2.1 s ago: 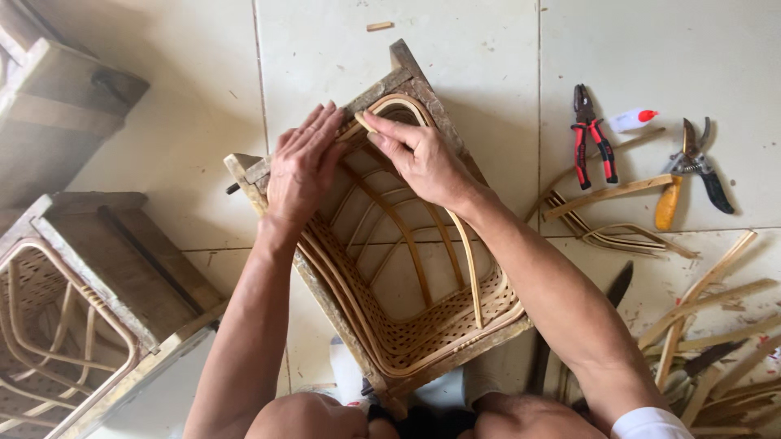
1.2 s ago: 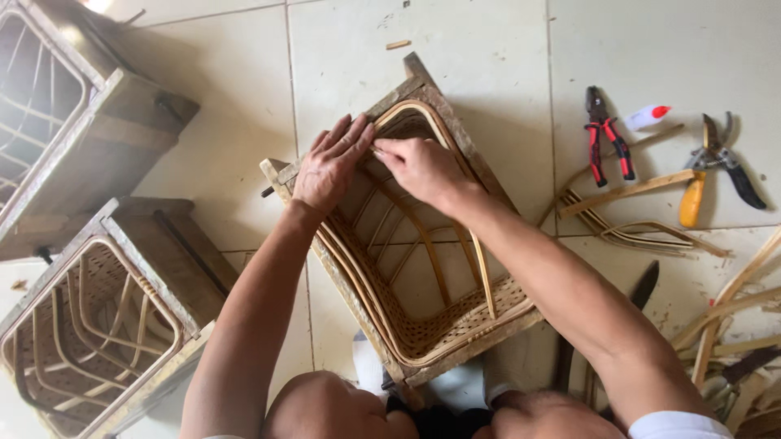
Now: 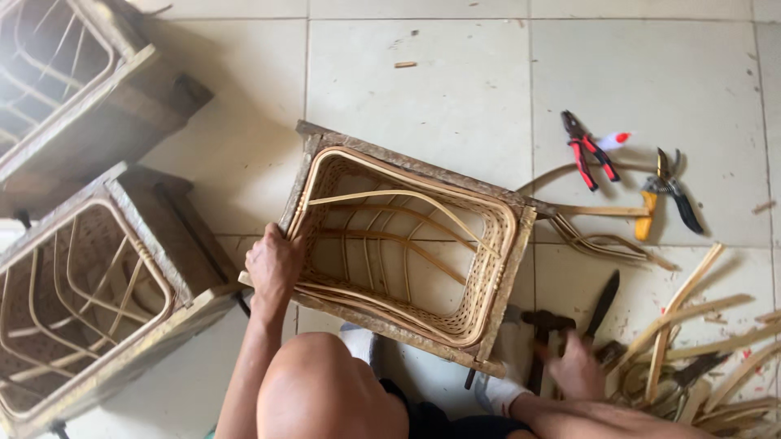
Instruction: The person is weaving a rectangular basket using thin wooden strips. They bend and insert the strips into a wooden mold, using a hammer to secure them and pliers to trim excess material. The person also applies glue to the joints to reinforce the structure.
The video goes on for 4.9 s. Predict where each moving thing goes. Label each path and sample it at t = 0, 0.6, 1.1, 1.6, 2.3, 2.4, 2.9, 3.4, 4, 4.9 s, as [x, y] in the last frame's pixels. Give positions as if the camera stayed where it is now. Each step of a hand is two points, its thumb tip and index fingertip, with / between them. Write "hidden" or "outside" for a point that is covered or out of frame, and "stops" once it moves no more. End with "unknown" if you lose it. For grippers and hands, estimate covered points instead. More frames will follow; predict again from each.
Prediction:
wooden mold with woven basket: [397, 246] [385, 251] [387, 256] [382, 252] [369, 232] [372, 234] [398, 224] [398, 235] [385, 227] [371, 243]
ball-peen hammer: [539, 344] [582, 325] [345, 151] [343, 149] [461, 203] [468, 203] [357, 254] [337, 254] [295, 230] [522, 249]
left hand: [305, 224]/[281, 239] [299, 206]/[285, 200] [304, 210]/[295, 207] [305, 213]/[292, 207] [273, 256]/[252, 256] [274, 254]/[254, 259] [298, 242]/[274, 256] [299, 244]/[272, 246] [281, 243]/[251, 219] [369, 332]/[370, 296]
right hand: [535, 341]/[563, 334] [584, 332]/[590, 328] [351, 158]/[343, 147] [343, 150]/[341, 141] [464, 207]/[462, 207] [474, 199]/[458, 206] [357, 227]/[336, 233] [333, 233]/[315, 241] [292, 241]/[293, 221] [527, 262]/[524, 245]

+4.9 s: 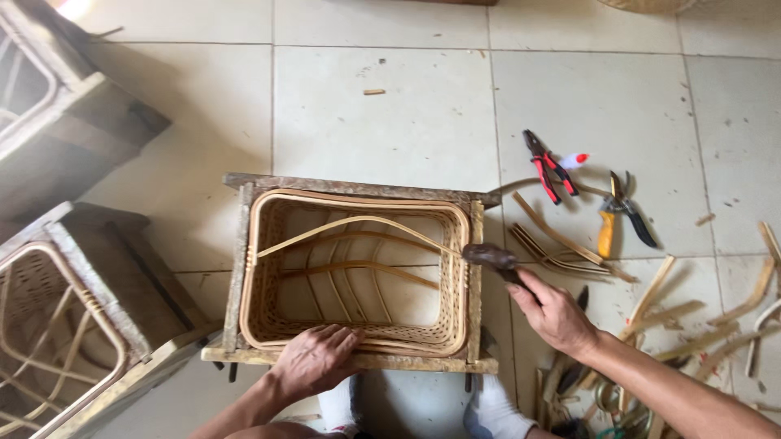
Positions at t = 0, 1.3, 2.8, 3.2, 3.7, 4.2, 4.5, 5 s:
wooden mold with woven basket: [356, 273] [328, 280] [335, 275] [341, 284] [350, 287] [361, 283] [359, 284] [368, 281]
ball-peen hammer: [509, 273] [487, 293] [515, 331] stops
red and black pliers: [547, 165] [547, 165] [547, 165] [547, 165] [556, 167] [559, 193] [478, 290] [457, 280]
left hand: [358, 368]/[357, 330] [395, 244]/[393, 207] [393, 223]/[380, 185] [367, 224]/[361, 180] [363, 223]/[353, 187] [449, 218]/[437, 191] [466, 227]/[443, 197] [468, 221]/[448, 200]
right hand: [516, 288]/[512, 270] [490, 308]/[495, 289] [574, 290]/[585, 301] [587, 247]/[597, 238] [538, 205]/[571, 184] [554, 227]/[539, 230] [479, 342]/[466, 296] [463, 306]/[453, 280]

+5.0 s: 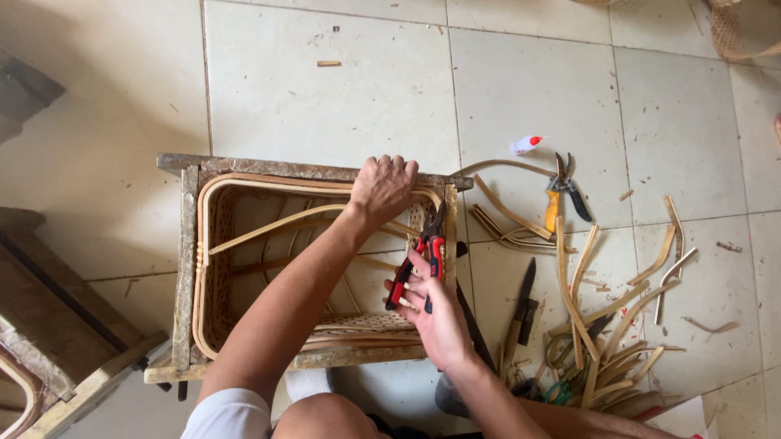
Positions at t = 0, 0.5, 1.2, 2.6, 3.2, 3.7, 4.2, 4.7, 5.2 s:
wooden mold with woven basket: [317, 265] [319, 268] [315, 256] [331, 242] [332, 244] [316, 253] [346, 243] [330, 245] [313, 246]
red and black pliers: [423, 254] [422, 252] [440, 252] [251, 256] [510, 214] [489, 299] stops
knife with wooden handle: [520, 311] [520, 311] [520, 311] [520, 311] [520, 311] [520, 311] [534, 304] [417, 189] [141, 180]
left hand: [416, 197]/[396, 176] [412, 187]/[399, 174] [382, 200]/[370, 160] [205, 303]/[197, 257] [213, 278]/[170, 264] [217, 275]/[195, 250] [237, 265]/[221, 237] [231, 261]/[208, 248] [230, 262]/[203, 248]
right hand: [426, 278]/[410, 254] [418, 264]/[410, 253] [439, 290]/[417, 264] [289, 273]/[301, 268] [499, 234]/[510, 248] [525, 298]/[526, 298] [529, 297]/[533, 298] [486, 198]/[472, 161] [244, 192]/[231, 191]

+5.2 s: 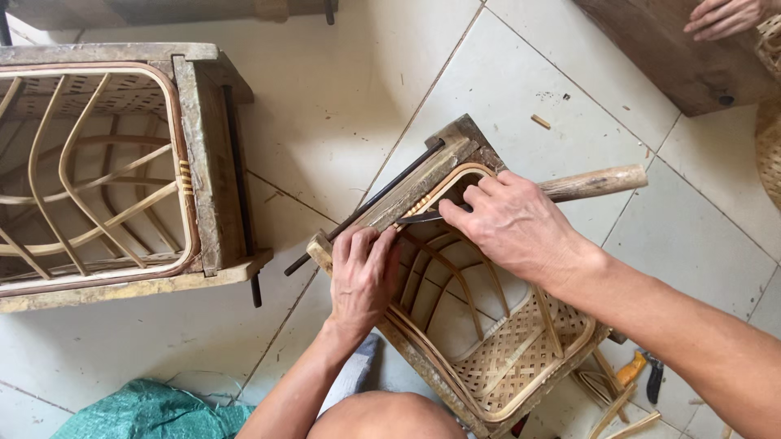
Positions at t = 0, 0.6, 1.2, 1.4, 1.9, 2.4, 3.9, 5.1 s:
wooden mold with woven basket: [470, 287] [476, 290] [462, 287] [454, 286] [484, 293] [465, 287] [440, 285] [443, 289]
ball-peen hammer: [517, 432] [517, 432] [517, 432] [517, 432] [522, 407] [566, 416] [677, 338] [506, 172]
knife with wooden handle: [512, 201] [573, 171] outside outside outside stops
left hand: [396, 250]/[391, 227] [399, 248]/[378, 206] [389, 240]/[356, 239] [376, 248]/[342, 248] [432, 366]/[452, 311] [419, 388]/[435, 356] [420, 382]/[438, 357] [480, 184]/[500, 196]
right hand: [472, 214]/[459, 204] [588, 199]/[575, 170] outside/[582, 430] [563, 438]/[588, 428] [507, 379]/[508, 376] [539, 417]/[542, 410] [630, 319]/[608, 307] [490, 185]/[477, 160]

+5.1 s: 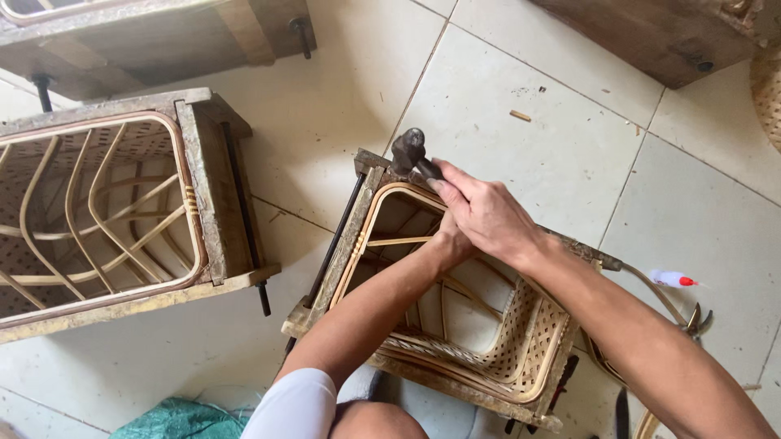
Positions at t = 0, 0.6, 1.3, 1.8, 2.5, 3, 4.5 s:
wooden mold with woven basket: [445, 293] [449, 295] [447, 300] [446, 283] [454, 283] [459, 272] [394, 266]
ball-peen hammer: [430, 171] [404, 177] [417, 183] [446, 174] [418, 165] [700, 288] outside
left hand: [466, 186]/[487, 195] [476, 193]/[485, 215] [458, 180]/[480, 208] [458, 163]/[481, 188] [469, 168]/[502, 187] [530, 235]/[500, 188] [317, 280]/[289, 264]
right hand: [441, 185]/[431, 164] [414, 198]/[411, 166] [436, 199]/[430, 172] [467, 189]/[462, 166] [437, 183]/[436, 159] [708, 332]/[705, 294] [601, 299]/[609, 286]

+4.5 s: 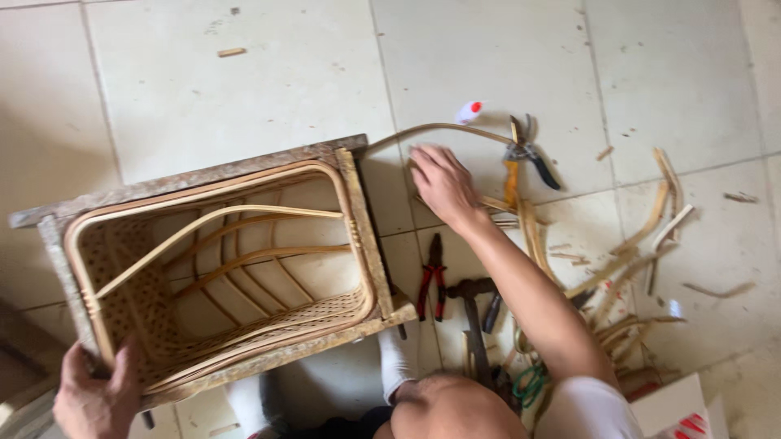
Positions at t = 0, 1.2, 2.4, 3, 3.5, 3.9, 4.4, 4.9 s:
wooden mold with woven basket: [222, 271] [228, 244] [224, 246] [216, 266] [228, 244] [225, 241] [228, 246] [225, 256]
curved thin wooden strip: [433, 127] [196, 238] [201, 209] [232, 234] [211, 219] stops
bent flat wooden strip: [495, 204] [495, 204] [495, 204] [495, 204] [495, 204] [432, 99] [333, 251] [333, 246]
left hand: [132, 342]/[94, 346] [90, 303]/[45, 290] [85, 302]/[36, 282] [74, 306]/[50, 291] [118, 313]/[26, 300] [279, 336]/[274, 291] [274, 345]/[274, 303] [298, 334]/[310, 298]
right hand: [418, 171]/[417, 155] [37, 249]/[8, 232] [82, 290]/[75, 284] [126, 274]/[110, 261] [412, 161]/[425, 143] [435, 114]/[435, 85] [317, 162]/[318, 136] [316, 164]/[314, 143]

